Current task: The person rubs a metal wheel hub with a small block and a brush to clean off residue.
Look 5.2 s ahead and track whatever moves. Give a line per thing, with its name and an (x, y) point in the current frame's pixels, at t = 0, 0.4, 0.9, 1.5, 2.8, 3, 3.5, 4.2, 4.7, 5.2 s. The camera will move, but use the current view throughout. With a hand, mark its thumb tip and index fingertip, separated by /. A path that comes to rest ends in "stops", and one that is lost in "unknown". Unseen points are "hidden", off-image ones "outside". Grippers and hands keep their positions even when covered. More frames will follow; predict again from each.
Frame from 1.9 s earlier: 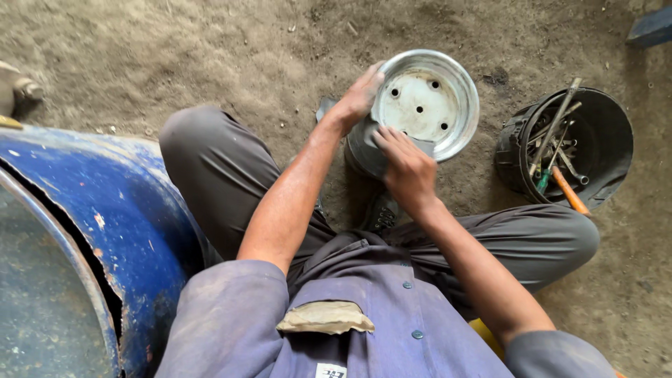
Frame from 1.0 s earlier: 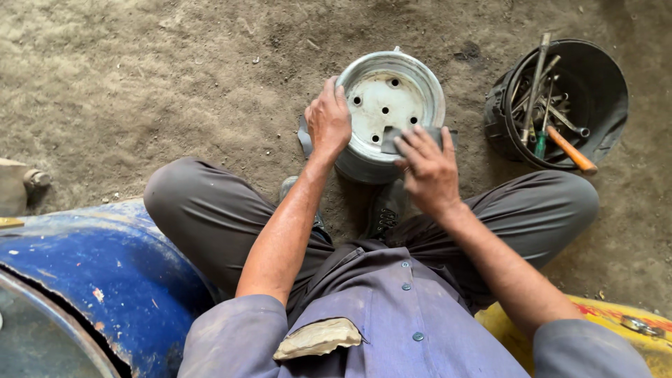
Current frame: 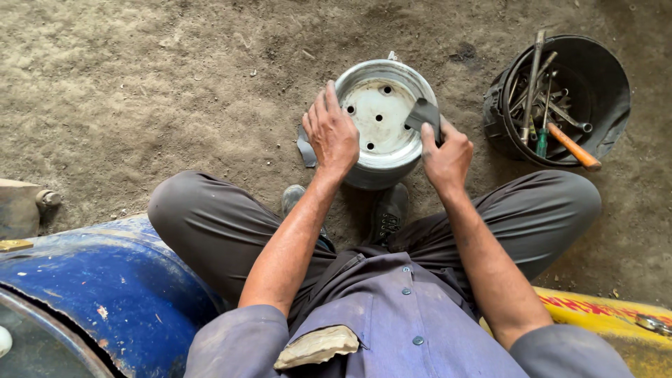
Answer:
dark grey sandpaper piece: (423, 114) (421, 100) (426, 107) (415, 106) (393, 76) (353, 82) (400, 82) (382, 74) (412, 88) (417, 119)
left hand: (341, 111)/(327, 82) (342, 112)/(327, 83) (349, 115)/(330, 86) (363, 119)/(336, 87) (364, 116)/(328, 86) (364, 116)/(328, 84) (365, 120)/(333, 87) (362, 115)/(326, 83) stops
right hand: (425, 124)/(432, 112) (427, 106)/(430, 95) (431, 114)/(433, 107) (419, 113)/(429, 98) (405, 81)/(399, 67) (362, 83)/(348, 65) (408, 88)/(413, 74) (389, 77)/(393, 62) (415, 98)/(425, 89) (424, 124)/(431, 112)

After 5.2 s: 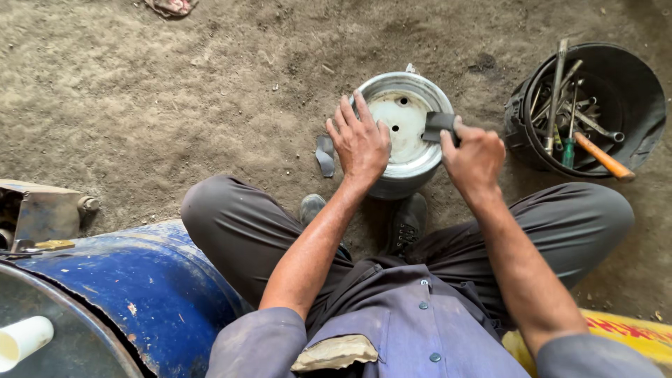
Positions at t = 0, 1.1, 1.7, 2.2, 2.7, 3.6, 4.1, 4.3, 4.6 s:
dark grey sandpaper piece: (439, 126) (425, 96) (445, 130) (411, 122) (396, 121) (399, 111) (388, 105) (380, 107) (381, 98)
left hand: (382, 124)/(354, 93) (379, 125)/(354, 95) (379, 121)/(350, 94) (409, 139)/(397, 108) (400, 150)/(378, 104) (385, 149)/(398, 112) (378, 142)/(383, 108) (366, 138)/(383, 109) (375, 117)/(383, 91)
right hand: (446, 130)/(453, 118) (436, 98)/(440, 87) (455, 135)/(462, 127) (430, 106)/(422, 99) (410, 110)/(401, 122) (404, 112)/(397, 105) (402, 125)/(397, 92) (434, 110)/(442, 80) (445, 105)/(465, 76)

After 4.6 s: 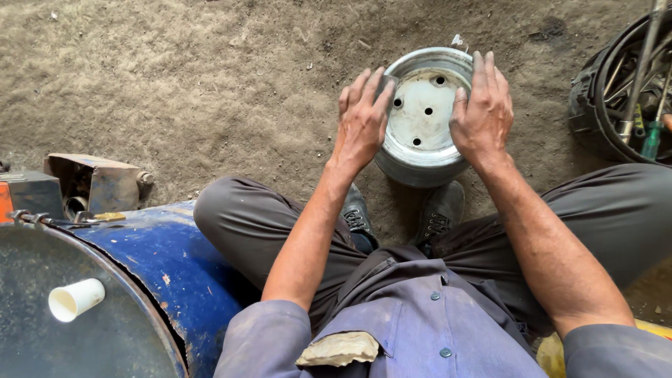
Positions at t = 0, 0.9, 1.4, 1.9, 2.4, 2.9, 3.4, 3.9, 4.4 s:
dark grey sandpaper piece: (386, 86) (430, 57) (382, 87) (429, 58) (384, 90) (397, 99) (398, 101) (385, 137) (404, 90)
left hand: (381, 106)/(389, 79) (422, 72)/(442, 41) (380, 90)/(385, 68) (421, 66)/(437, 51) (385, 99)/(390, 76) (400, 69)/(402, 69) (406, 66)/(404, 65) (379, 117)/(371, 115) (410, 62)/(409, 59)
right hand: (462, 91)/(484, 57) (462, 106)/(478, 65) (463, 103)/(479, 62) (459, 111)/(476, 69) (463, 108)/(481, 68) (458, 111)/(479, 69) (454, 115)/(476, 67) stops

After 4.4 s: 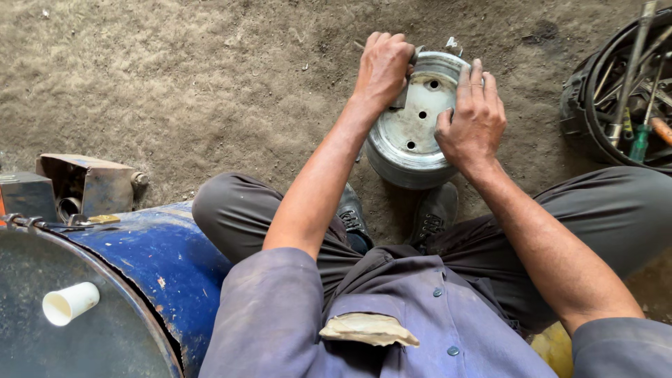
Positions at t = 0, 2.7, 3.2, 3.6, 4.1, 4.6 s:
silver metal wheel hub: (421, 118) hidden hidden (461, 160) (468, 110) (489, 109)
dark grey sandpaper piece: (402, 89) (393, 246) (399, 220) (408, 188) (409, 102) (544, 69)
left hand: (408, 61)/(407, 57) (410, 245)/(405, 238) (419, 223)/(408, 213) (424, 188)/(410, 180) (421, 118)/(404, 105) (532, 49)/(539, 50)

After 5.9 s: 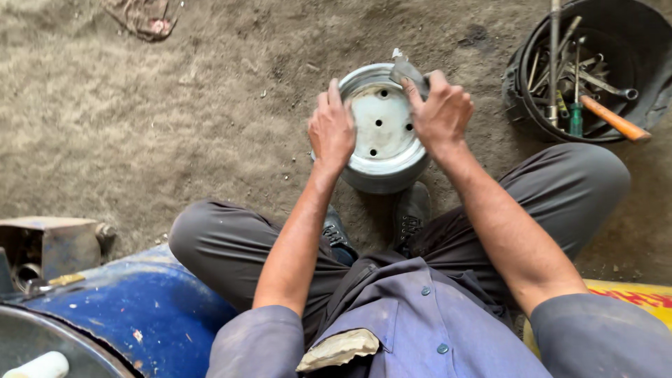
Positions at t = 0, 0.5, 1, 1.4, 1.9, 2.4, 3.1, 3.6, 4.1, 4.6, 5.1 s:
silver metal wheel hub: (379, 126) (381, 124) (382, 125) (383, 124) (382, 123) (383, 123) (384, 123) (389, 127) (395, 130) (384, 121) (387, 123)
dark grey sandpaper piece: (407, 75) (425, 93) (357, 76) (432, 84) (420, 72) (406, 60) (410, 61) (437, 85) (453, 110) (444, 112) (442, 97)
left hand: (347, 97)/(334, 76) (343, 100)/(334, 82) (342, 99)/(334, 86) (341, 97)/(333, 84) (342, 98)/(333, 84) (342, 97)/(333, 83) (344, 97)/(336, 81) (349, 103)/(342, 88) (355, 103)/(348, 89) (343, 96)/(334, 81) (343, 99)/(335, 82)
right hand: (407, 82)/(426, 87) (432, 103)/(438, 82) (372, 73)/(361, 68) (431, 92)/(433, 84) (418, 79)/(414, 69) (406, 68)/(408, 62) (403, 70)/(411, 60) (428, 92)/(441, 86) (444, 114)/(450, 105) (435, 113)/(449, 109) (436, 100)/(441, 95)

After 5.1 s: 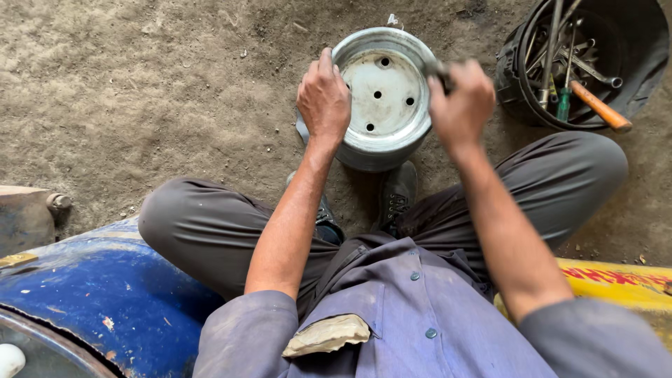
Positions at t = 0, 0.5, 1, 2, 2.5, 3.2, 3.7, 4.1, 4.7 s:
dark grey sandpaper piece: (437, 72) (436, 72) (430, 69) (346, 141) (357, 136) (320, 119) (312, 84) (357, 28) (394, 28)
left hand: (333, 69)/(324, 49) (336, 70)/(327, 51) (333, 71)/(325, 50) (328, 66)/(324, 52) (331, 66)/(327, 49) (270, 65)/(320, 47) (264, 73)/(310, 49) (294, 71)/(301, 61) (311, 72)/(285, 64)
right hand: (431, 75)/(435, 70) (429, 77)/(433, 74) (429, 82)/(434, 76) (373, 169)/(349, 145) (378, 164)/(361, 136) (347, 148)/(319, 122) (335, 103)/(310, 79) (368, 28)/(353, 21) (400, 54)/(391, 28)

